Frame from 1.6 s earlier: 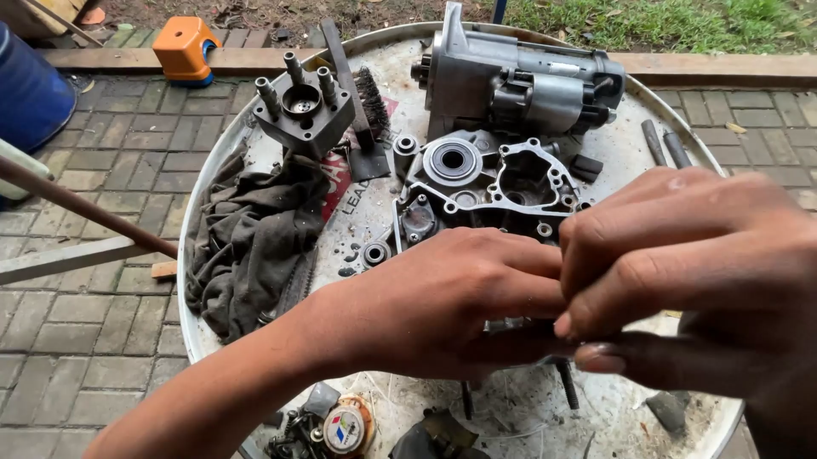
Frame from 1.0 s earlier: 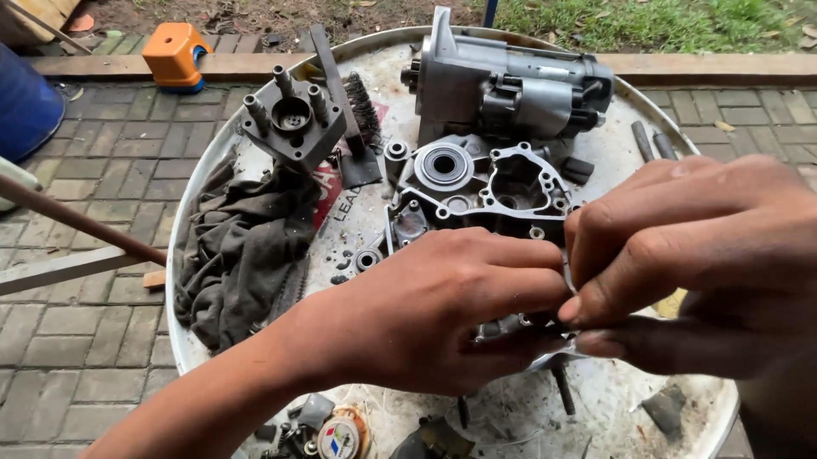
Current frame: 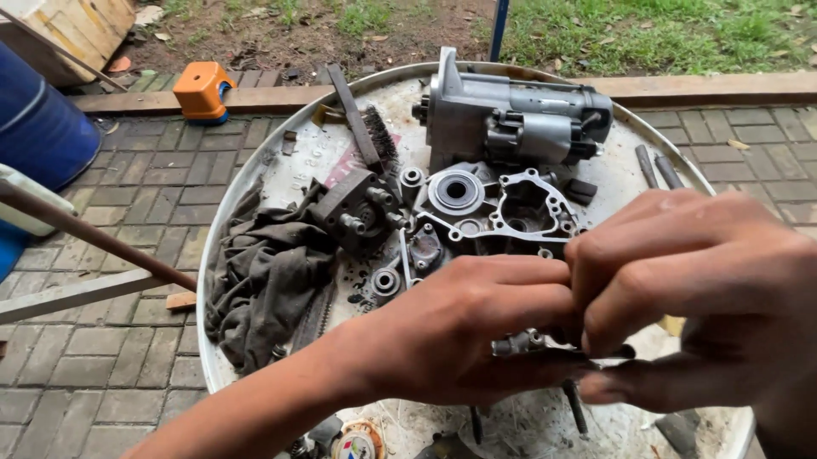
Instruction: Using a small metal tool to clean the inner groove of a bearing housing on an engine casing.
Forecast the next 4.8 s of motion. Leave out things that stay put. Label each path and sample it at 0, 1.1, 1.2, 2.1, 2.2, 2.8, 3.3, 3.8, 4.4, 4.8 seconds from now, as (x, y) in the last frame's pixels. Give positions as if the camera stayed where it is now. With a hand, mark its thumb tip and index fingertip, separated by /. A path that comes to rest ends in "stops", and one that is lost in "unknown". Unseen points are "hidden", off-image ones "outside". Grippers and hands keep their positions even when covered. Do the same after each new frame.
thin metal rod tool: (585, 353) (574, 352) (586, 354) (563, 345) (578, 342) (575, 358) (572, 351) (593, 344) (536, 342) (536, 320)
left hand: (584, 369)/(577, 343) (573, 362)/(579, 354) (583, 385)/(582, 346) (570, 361)/(583, 340) (565, 357)/(588, 333) (582, 379)/(576, 352) (585, 378)/(611, 345) (588, 375)/(608, 338) (560, 361)/(546, 347) (571, 354)/(546, 335)
right hand: (573, 386)/(599, 346) (597, 358)/(605, 343) (590, 370)/(646, 336) (599, 367)/(617, 330) (598, 372)/(634, 322) (586, 381)/(647, 350) (568, 408)/(672, 327) (575, 402)/(688, 320) (597, 358)/(523, 339) (535, 340)/(507, 286)

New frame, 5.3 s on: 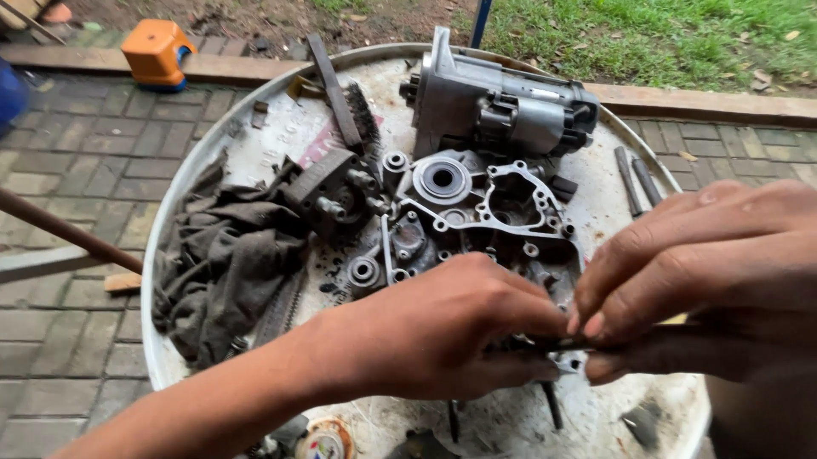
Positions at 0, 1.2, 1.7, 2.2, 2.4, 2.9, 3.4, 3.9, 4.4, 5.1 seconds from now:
thin metal rod tool: (568, 343) (606, 338) (616, 331) (599, 328) (592, 335) (587, 337) (571, 331) (570, 329) (585, 315) (593, 327)
left hand: (561, 376)/(550, 357) (589, 370)/(635, 313) (587, 336)/(607, 314) (584, 344)/(607, 326) (589, 351)/(588, 332) (563, 359)/(583, 336) (570, 347)/(542, 342) (567, 348)/(547, 348) (583, 344)/(553, 327) (585, 339)/(584, 323)
right hand: (579, 385)/(602, 331) (644, 360)/(654, 319) (609, 365)/(665, 342) (629, 374)/(617, 330) (583, 389)/(629, 334) (587, 380)/(612, 330) (574, 368)/(587, 325) (602, 364)/(569, 327) (586, 353)/(606, 294) (595, 366)/(606, 326)

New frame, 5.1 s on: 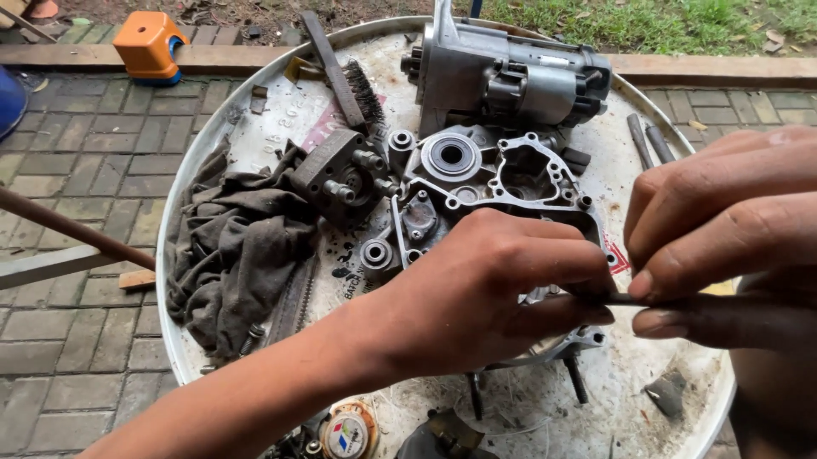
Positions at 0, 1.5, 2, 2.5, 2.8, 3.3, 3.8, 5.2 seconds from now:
thin metal rod tool: (618, 300) (581, 302) (577, 295) (582, 293) (607, 313) (614, 300) (619, 289) (638, 307)
left hand: (607, 312)/(606, 296) (567, 312)/(586, 305) (574, 310)/(577, 304) (605, 312)/(566, 304) (577, 318)/(579, 314) (574, 318)/(548, 314) (507, 333)/(500, 285) (502, 335)/(490, 295)

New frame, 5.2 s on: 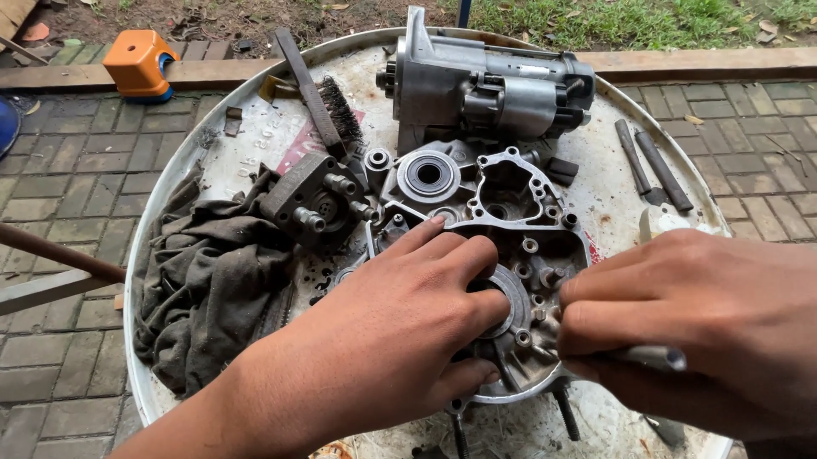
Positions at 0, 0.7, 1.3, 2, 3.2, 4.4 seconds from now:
thin metal rod tool: (632, 354) (603, 340) (571, 359) (599, 274) (595, 379) (577, 381)
left hand: (489, 376)/(474, 332) (492, 392)/(462, 343) (492, 386)/(461, 342) (491, 393)/(459, 342) (561, 364)/(509, 359) (474, 337)/(478, 335)
right hand: (570, 364)/(586, 361) (555, 368)/(576, 366) (526, 376)/(563, 366) (549, 331)/(604, 314) (555, 412)/(557, 366) (565, 417)/(574, 394)

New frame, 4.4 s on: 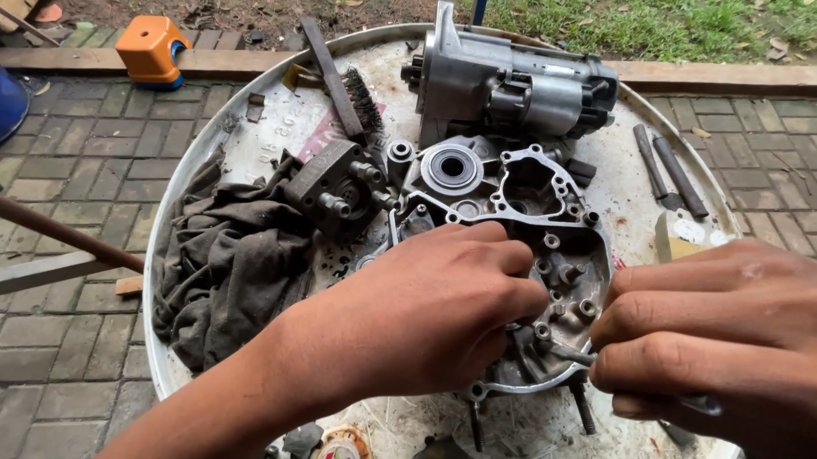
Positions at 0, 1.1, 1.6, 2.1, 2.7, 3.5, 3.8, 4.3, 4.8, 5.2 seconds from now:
thin metal rod tool: (606, 367) outside stops
aluminium engine casing half: (494, 263) (494, 263) (499, 256) (499, 263) (497, 266) (495, 280) (495, 286) (502, 279) (535, 265) (550, 178)
left hand: (494, 327)/(498, 325) (495, 252)/(450, 224) (459, 253)/(406, 223) (452, 264)/(445, 190) (462, 264)/(453, 165) (458, 284)/(449, 131) (460, 295)/(445, 95) (467, 303)/(454, 115) (509, 303)/(495, 58) (539, 219)/outside
right hand: (596, 400)/(601, 381) outside/(529, 429) (555, 220)/(547, 220) (536, 219)/(517, 136) (510, 262)/(535, 124) (523, 278)/(518, 161) (521, 280)/(524, 154) (529, 275)/(526, 161) (565, 256)/(584, 113) (564, 225)/(681, 40)

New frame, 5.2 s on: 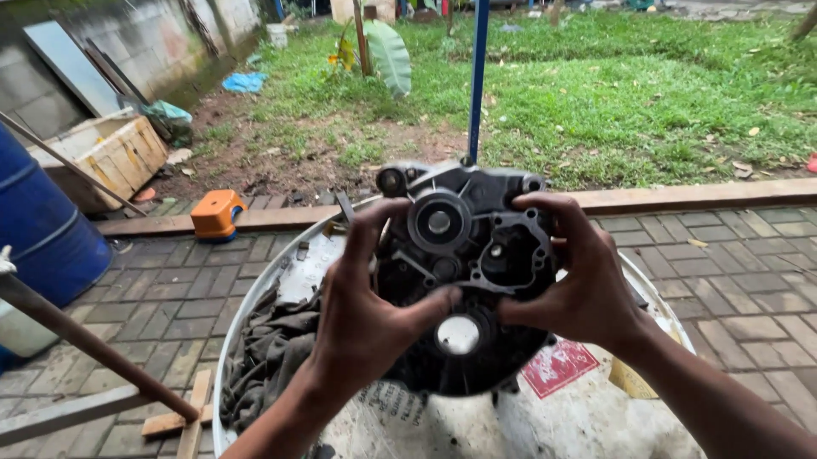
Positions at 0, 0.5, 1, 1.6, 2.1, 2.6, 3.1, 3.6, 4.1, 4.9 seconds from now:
aluminium engine casing half: (466, 274) (453, 256) (513, 324) (508, 385) (500, 386) stops
left hand: (455, 293)/(409, 206) (464, 295)/(347, 179) (481, 372)/(428, 304) outside/(482, 453) outside/(481, 446) outside/(456, 421) outside/(459, 417) outside/(457, 416) outside/(459, 417) outside/(463, 431)
right hand: (492, 305)/(519, 206) (497, 326)/(547, 245) (533, 359)/(589, 280) (558, 378)/(541, 343) (551, 381)/(535, 345) (549, 377)/(534, 347) (547, 374)/(536, 343) (552, 373)/(535, 342) (553, 376)/(535, 341) (548, 373)/(541, 346)

